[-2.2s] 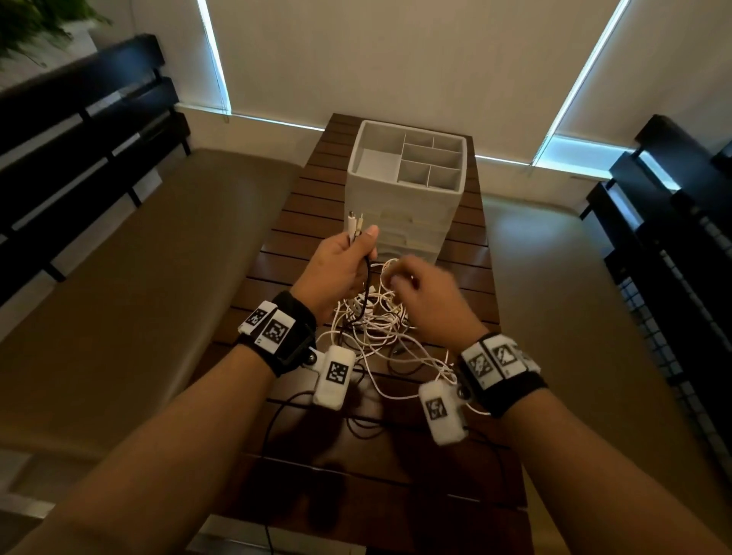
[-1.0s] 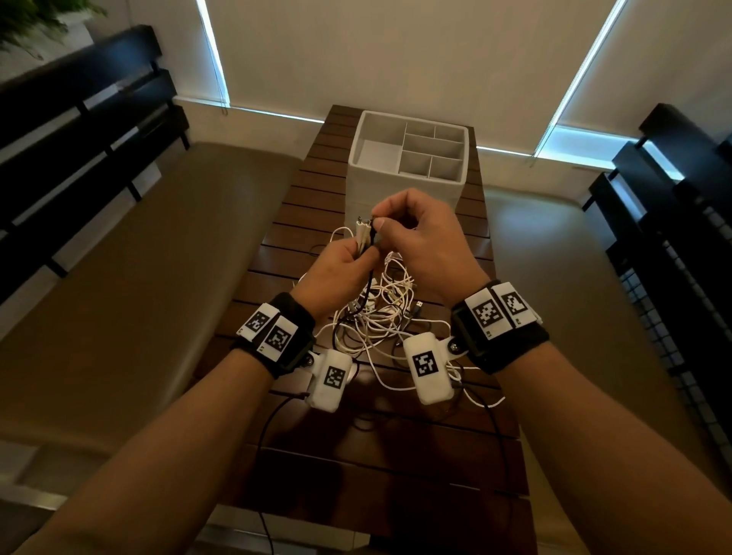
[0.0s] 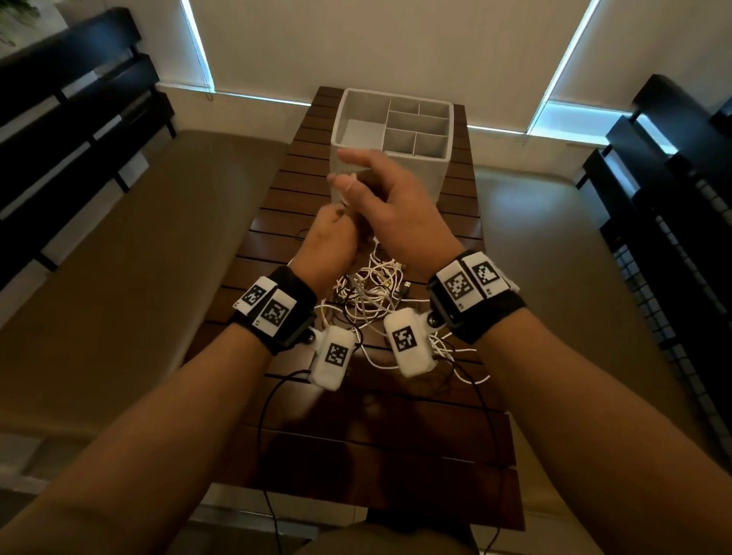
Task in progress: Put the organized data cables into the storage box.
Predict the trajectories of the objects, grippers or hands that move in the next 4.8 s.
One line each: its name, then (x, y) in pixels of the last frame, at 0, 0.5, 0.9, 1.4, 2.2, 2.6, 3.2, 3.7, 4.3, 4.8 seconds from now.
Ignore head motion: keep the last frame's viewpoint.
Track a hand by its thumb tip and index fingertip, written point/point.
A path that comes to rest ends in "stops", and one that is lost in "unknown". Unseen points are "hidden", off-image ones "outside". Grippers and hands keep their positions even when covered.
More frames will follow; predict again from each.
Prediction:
bundle of white and black data cables: (347, 212) (331, 272) (344, 279) (364, 248) (349, 229) (349, 239) (349, 287) (305, 322) (297, 316) (310, 329)
left hand: (363, 204)/(370, 231) (324, 199)/(315, 230) (348, 239)/(354, 262) (380, 250)/(363, 277) (283, 238)/(281, 266) (289, 249)/(288, 278) (357, 295)/(341, 318) (318, 243)/(312, 277) (301, 246)/(283, 268) (313, 261)/(302, 288)
right hand: (343, 181)/(341, 156) (377, 281)/(382, 293) (388, 256)/(411, 271) (369, 268)/(391, 281) (422, 230)/(444, 241) (430, 237)/(457, 238) (357, 322)/(351, 279) (411, 363)/(432, 353) (365, 315)/(361, 322) (423, 313)/(422, 313)

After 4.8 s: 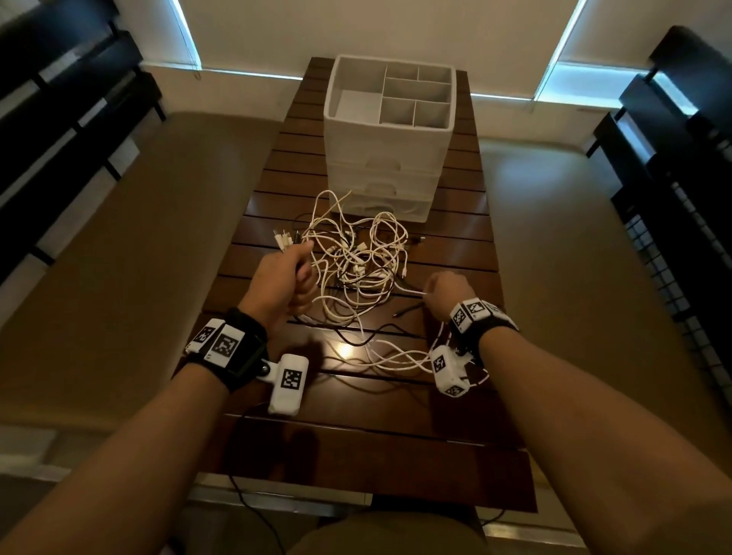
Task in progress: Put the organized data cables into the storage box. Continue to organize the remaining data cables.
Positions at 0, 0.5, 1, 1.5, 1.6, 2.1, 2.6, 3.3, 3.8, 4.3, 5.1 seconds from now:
bundle of white and black data cables: (309, 318) (326, 321) (321, 206) (323, 198) (321, 198) (288, 196) (329, 240) (285, 302) (308, 289) (291, 304) (302, 301)
white data cable with yellow tag: (406, 291) (412, 156) (354, 237) (359, 273) (359, 273) (354, 279) (342, 225) (378, 229) (352, 193) (367, 144) hidden
left hand: (309, 246)/(298, 275) (329, 240)/(344, 264) (344, 201)/(364, 217) (349, 196)/(349, 219) (344, 193)/(343, 226) (311, 194)/(306, 229) (350, 241)/(351, 264) (286, 207)/(271, 209) (310, 196)/(317, 228) (285, 214)/(294, 245) (303, 206)/(327, 238)
right hand: (428, 295)/(427, 295) (417, 175)/(417, 182) (361, 256)/(370, 261) (362, 275)/(372, 280) (361, 277)/(371, 281) (355, 279)/(373, 279) (341, 212)/(362, 227) (376, 222)/(390, 225) (363, 206)/(375, 205) (392, 149)/(397, 182) (370, 255)/(360, 219)

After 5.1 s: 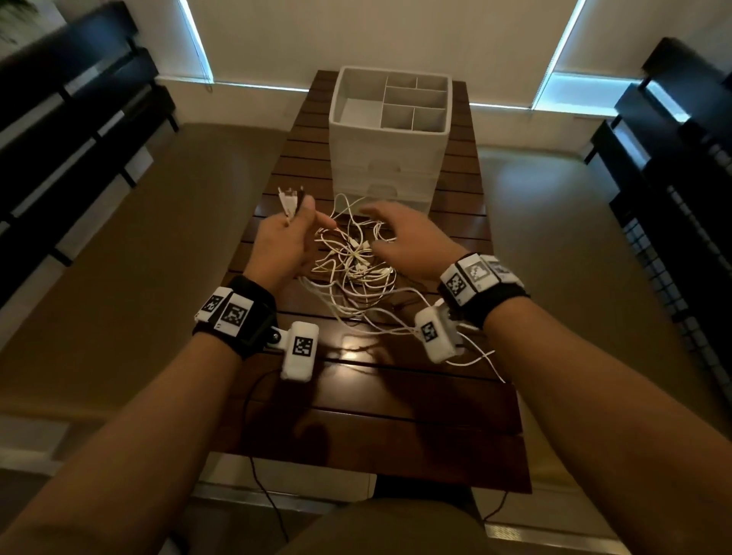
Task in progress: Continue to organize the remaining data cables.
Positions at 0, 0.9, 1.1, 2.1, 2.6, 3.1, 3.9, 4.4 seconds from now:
bundle of white and black data cables: (309, 286) (333, 291) (319, 301) (339, 309) (341, 294) (336, 264) (334, 274) (310, 279)
white data cable: hidden hidden (382, 257) (372, 148) (378, 144) (350, 195) (362, 246) hidden
left hand: (311, 198)/(331, 228) (295, 207)/(290, 242) (284, 224)/(274, 254) (322, 231)/(313, 261) (329, 211)/(346, 228) (341, 179)/(352, 200) (327, 188)/(328, 234) (305, 193)/(297, 216)
right hand: (372, 245)/(362, 213) (352, 327)/(374, 340) (388, 251)/(395, 275) (385, 145)/(382, 154) (383, 140)/(381, 148) (372, 266)/(364, 259) (377, 244)/(381, 250) (320, 188)/(315, 161)

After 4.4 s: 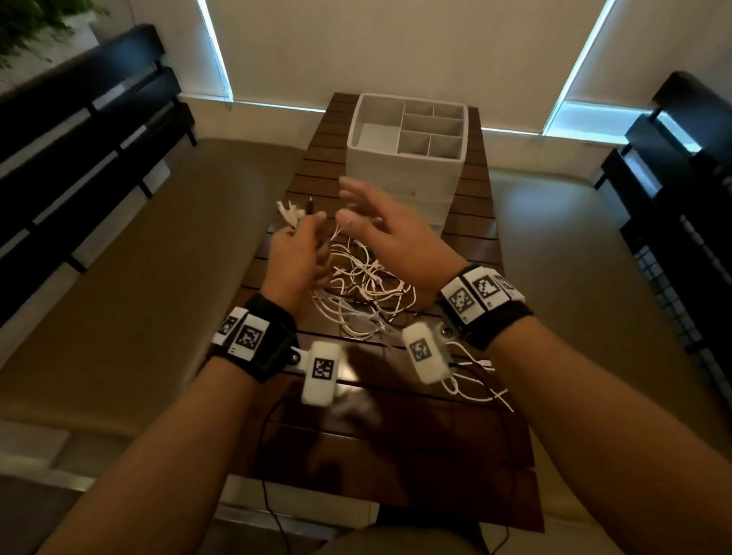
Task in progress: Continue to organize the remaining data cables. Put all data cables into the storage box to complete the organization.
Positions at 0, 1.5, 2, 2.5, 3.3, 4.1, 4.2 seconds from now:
bundle of white and black data cables: (326, 303) (342, 304) (334, 318) (335, 340) (346, 345) (354, 343) (357, 338)
black data cable: (438, 300) (438, 300) (438, 300) (438, 300) (436, 241) (407, 185) (390, 202)
left hand: (324, 218)/(317, 242) (324, 228)/(304, 261) (280, 231)/(266, 260) (287, 251)/(267, 277) (335, 255)/(351, 279) (351, 250)/(372, 270) (349, 246)/(370, 266)
right hand: (341, 216)/(336, 189) (360, 311)/(371, 319) (404, 343)/(436, 354) (444, 269)/(454, 278) (447, 232)/(445, 242) (422, 181)/(420, 187) (409, 205)/(410, 215)

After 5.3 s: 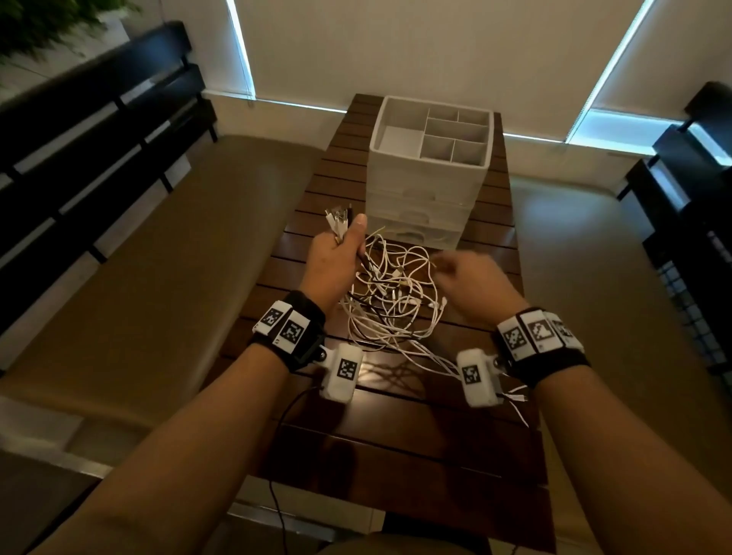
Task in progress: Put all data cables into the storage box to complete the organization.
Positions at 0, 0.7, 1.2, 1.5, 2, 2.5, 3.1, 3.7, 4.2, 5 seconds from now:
bundle of white and black data cables: (366, 326) (357, 246) (345, 282) (359, 308) (365, 332) (369, 335) (364, 355) (374, 358) (378, 329) (367, 230)
white data cable: hidden hidden hidden hidden hidden (422, 303) (422, 303) (433, 232) (417, 215) (386, 231)
left hand: (361, 217)/(360, 254) (373, 252)/(371, 275) (360, 207)/(341, 243) (342, 229)/(323, 263) (346, 245)/(325, 271) (341, 245)/(321, 271) (339, 258)/(325, 290) (354, 262)/(344, 294) (366, 227)/(363, 253) (391, 233)/(399, 260)
right hand: (435, 272)/(428, 259) (378, 230)/(366, 222) (339, 275)/(346, 289) (384, 322)/(406, 335) (428, 378)/(455, 375) (445, 363)/(476, 370) (447, 294)/(450, 297) (444, 223)/(450, 226) (417, 210)/(424, 204) (375, 221)/(385, 223)

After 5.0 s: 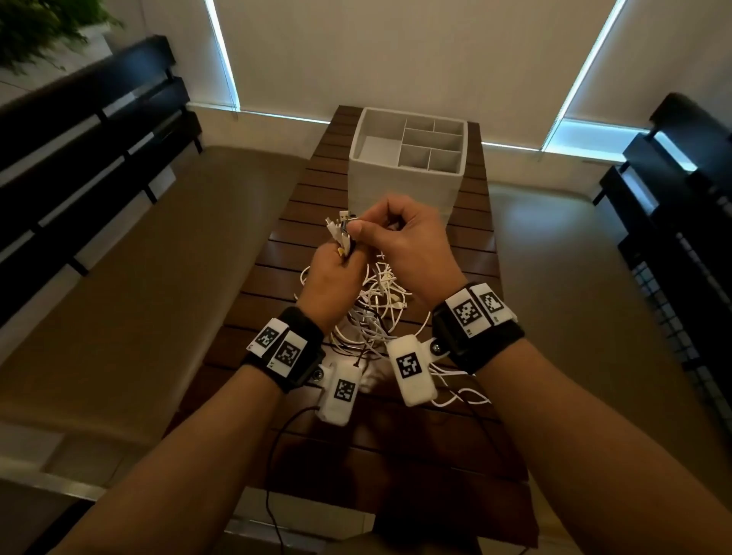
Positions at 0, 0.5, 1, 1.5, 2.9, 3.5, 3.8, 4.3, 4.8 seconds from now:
bundle of white and black data cables: (343, 235) (347, 286) (354, 354) (359, 353) (362, 344) (356, 370) (354, 363) (337, 359) (325, 332)
white data cable: (360, 235) (359, 278) (390, 227) (380, 202) (377, 267) (396, 232) (420, 235) (429, 285) hidden
tangled pile of white cables: (377, 292) (377, 292) (378, 265) (390, 265) (377, 296) stops
left hand: (367, 237)/(375, 263) (328, 207)/(338, 256) (351, 250)/(337, 289) (352, 250)/(338, 287) (375, 247)/(370, 264) (352, 303)/(336, 328) (348, 293)/(333, 319) (333, 262)/(333, 294) (319, 241)/(331, 286)
right hand: (350, 226)/(360, 228) (359, 279)/(363, 285) (384, 212)/(389, 219) (378, 184)/(378, 177) (366, 251)/(359, 245) (391, 208)/(404, 236) (405, 205)/(404, 229) (472, 280)/(471, 281) (340, 343)/(335, 295)

